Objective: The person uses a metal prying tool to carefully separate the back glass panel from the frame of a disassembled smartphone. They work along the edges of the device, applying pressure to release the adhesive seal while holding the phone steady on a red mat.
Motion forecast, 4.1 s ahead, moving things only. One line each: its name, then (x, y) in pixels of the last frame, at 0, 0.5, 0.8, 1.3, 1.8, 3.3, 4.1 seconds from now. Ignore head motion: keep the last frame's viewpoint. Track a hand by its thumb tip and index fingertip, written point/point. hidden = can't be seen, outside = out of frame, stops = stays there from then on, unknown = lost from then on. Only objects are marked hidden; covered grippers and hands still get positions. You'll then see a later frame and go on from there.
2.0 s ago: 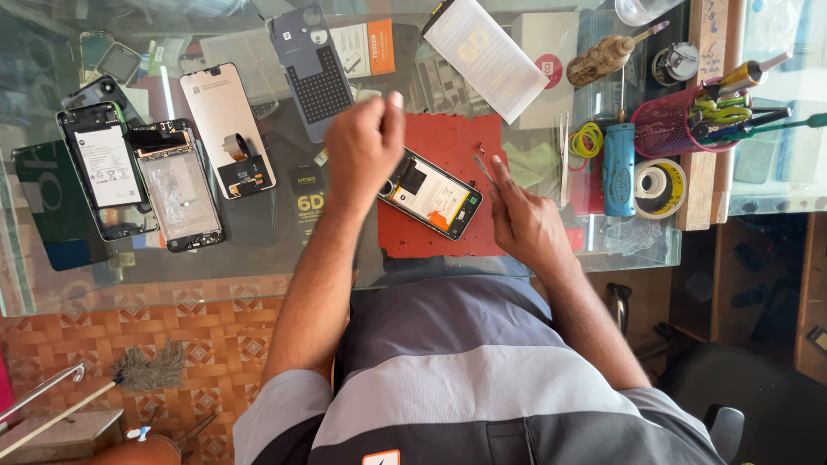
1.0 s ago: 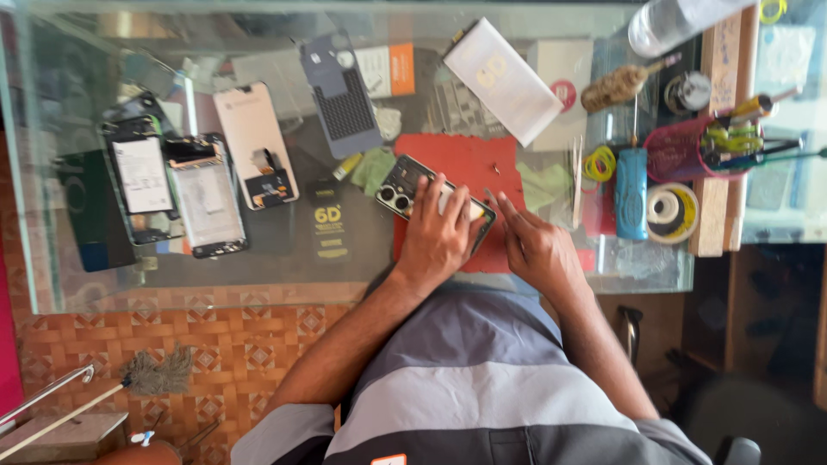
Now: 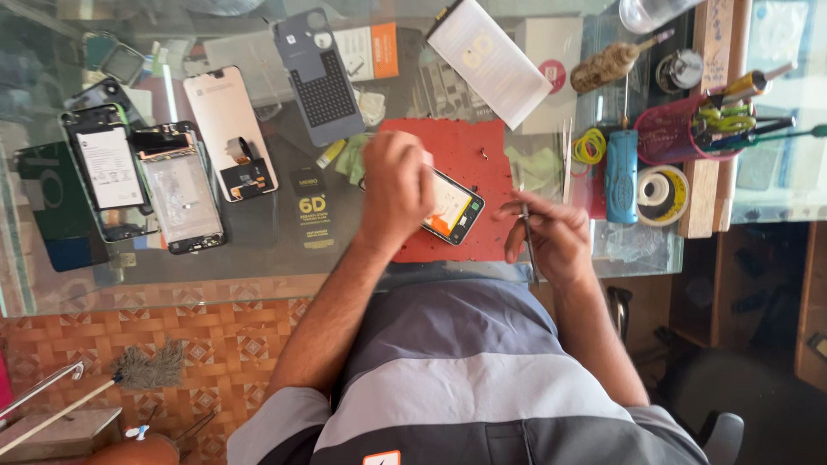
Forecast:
metal prying tool: (529, 238) (536, 252) (531, 253) (522, 267) (502, 260) (502, 249) (501, 249)
left hand: (426, 166)/(424, 161) (480, 256)/(454, 169) (470, 263)/(463, 181) (482, 238)/(474, 174) (479, 230)/(475, 179) (472, 234)/(468, 174) (473, 234)/(468, 173)
right hand: (529, 222)/(513, 191) (520, 231)/(516, 211) (512, 226)/(512, 213) (502, 232)/(502, 217) (491, 223)/(495, 206) (489, 205)/(493, 200) (490, 204)/(495, 201)

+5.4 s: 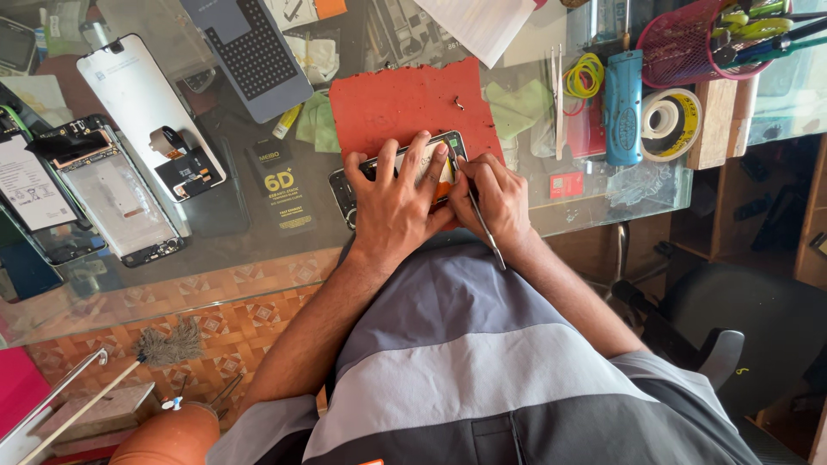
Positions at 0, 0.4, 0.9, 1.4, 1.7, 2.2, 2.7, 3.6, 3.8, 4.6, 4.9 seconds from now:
opened smartphone with orange battery tab: (399, 180) (400, 179) (399, 179) (398, 180) (396, 178) (398, 178) (398, 177) (406, 179) (421, 183) (422, 195) (415, 203)
metal prying tool: (481, 216) (482, 215) (478, 212) (485, 209) (488, 207) (491, 213) (509, 243) (508, 238) (533, 223) (564, 226) (584, 219)
left hand: (457, 200)/(441, 147) (456, 203)/(440, 147) (456, 200)/(439, 145) (456, 193)/(439, 145) (454, 196)/(438, 147) (454, 195)/(439, 146) (460, 193)/(433, 147) (471, 195)/(465, 134) (470, 177)/(469, 122) (465, 132)/(447, 129) (450, 131)/(409, 136)
right hand: (463, 169)/(465, 166) (464, 169)/(466, 165) (461, 170)/(463, 164) (464, 167)/(467, 169) (465, 167)/(468, 169) (467, 165)/(475, 170) (486, 203)/(494, 212) (477, 194)/(486, 194) (506, 185)/(510, 188) (545, 185)/(555, 167) (557, 191)/(572, 179)

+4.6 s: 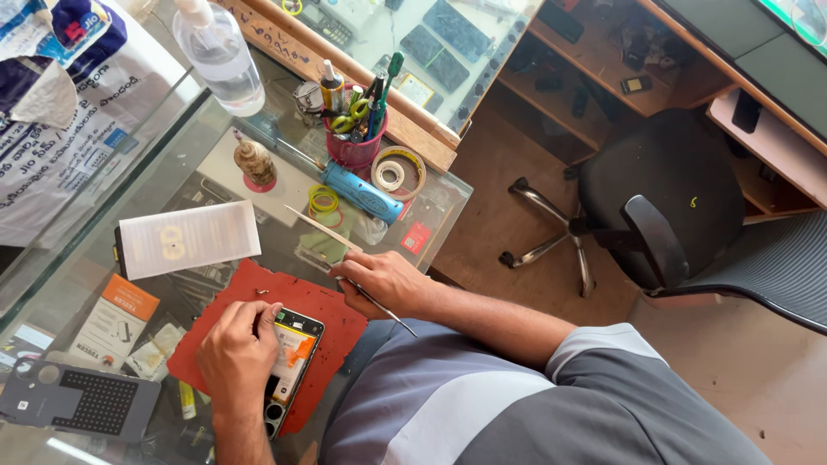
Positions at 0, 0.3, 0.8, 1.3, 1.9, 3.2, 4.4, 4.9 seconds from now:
opened smartphone with orange battery tab: (286, 368) (288, 377) (273, 370) (260, 374) (256, 373) (235, 374) (236, 371) (240, 368)
metal prying tool: (375, 301) (369, 293) (300, 271) (274, 281) stops
grimy brown dropper bottle: (255, 161) (255, 161) (255, 161) (256, 167) (286, 289) (384, 359) (374, 354) (376, 332)
left hand: (273, 305)/(262, 314) (262, 315)/(243, 343) (301, 350)/(236, 351) (232, 364)/(202, 361) (224, 367)/(193, 358) (205, 380)/(175, 382) stops
right hand: (346, 285)/(334, 274) (346, 288)/(342, 276) (319, 321)/(288, 273) (260, 195)/(252, 148) (276, 313)/(256, 283) (376, 386)/(353, 353) (363, 379)/(344, 346) (364, 358)/(347, 324)

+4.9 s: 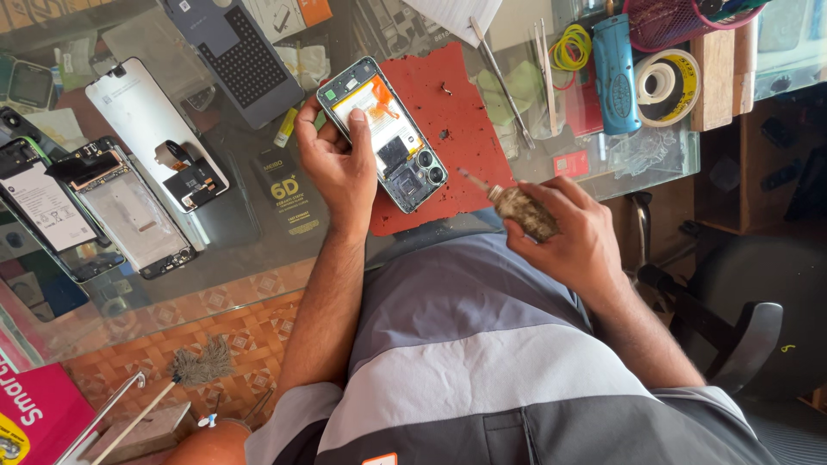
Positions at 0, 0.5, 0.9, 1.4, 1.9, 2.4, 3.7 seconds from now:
opened smartphone with orange battery tab: (382, 134) (380, 137) (384, 121) (402, 151) (438, 167) (444, 154) (457, 161)
metal prying tool: (503, 83) (503, 83) (503, 83) (503, 83) (531, 70) (562, 143) (478, 134)
grimy brown dropper bottle: (523, 212) (487, 179) (557, 63) outside outside stops
left hand: (357, 115)/(325, 92) (356, 115)/(324, 93) (354, 120)/(304, 98) (387, 173)/(353, 173) (434, 194)/(377, 192) (479, 151)/(449, 104) (490, 203)/(456, 111)
right hand: (509, 224)/(521, 183) (476, 193)/(486, 150) (546, 80)/(602, 19) outside (529, 84)/(543, 78) (548, 163)/(555, 104) (488, 173)/(473, 116)

